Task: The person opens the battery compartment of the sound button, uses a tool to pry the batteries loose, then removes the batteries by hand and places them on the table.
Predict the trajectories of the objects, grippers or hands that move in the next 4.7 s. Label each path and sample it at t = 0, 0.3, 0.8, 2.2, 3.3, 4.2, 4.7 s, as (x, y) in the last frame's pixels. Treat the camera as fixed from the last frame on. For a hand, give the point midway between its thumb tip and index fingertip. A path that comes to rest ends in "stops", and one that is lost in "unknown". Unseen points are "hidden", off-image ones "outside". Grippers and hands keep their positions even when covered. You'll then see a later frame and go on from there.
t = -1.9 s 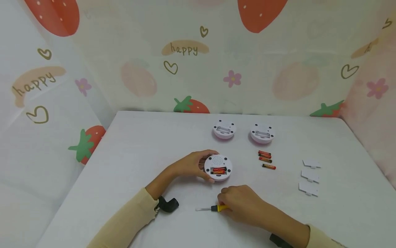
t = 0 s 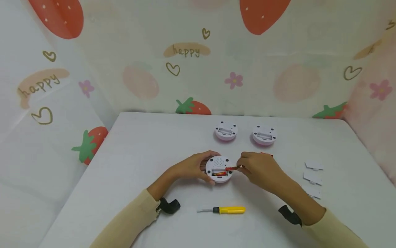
red and black battery: (232, 168) (242, 168) (259, 174) (269, 173) hidden (269, 174) (269, 174)
right hand: (233, 168) (242, 169) (259, 173) (268, 173) (220, 171) (218, 172) (223, 171)

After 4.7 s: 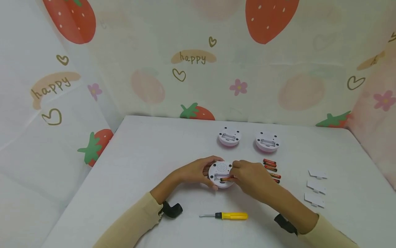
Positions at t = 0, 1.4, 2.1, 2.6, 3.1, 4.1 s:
round white sound button: (222, 175) (222, 175) (222, 175) (222, 175) (222, 175) (219, 166)
red and black battery: (227, 179) (269, 188) (274, 188) (274, 188) hidden hidden
right hand: (226, 176) (266, 186) (270, 186) (268, 186) (256, 179) (227, 167)

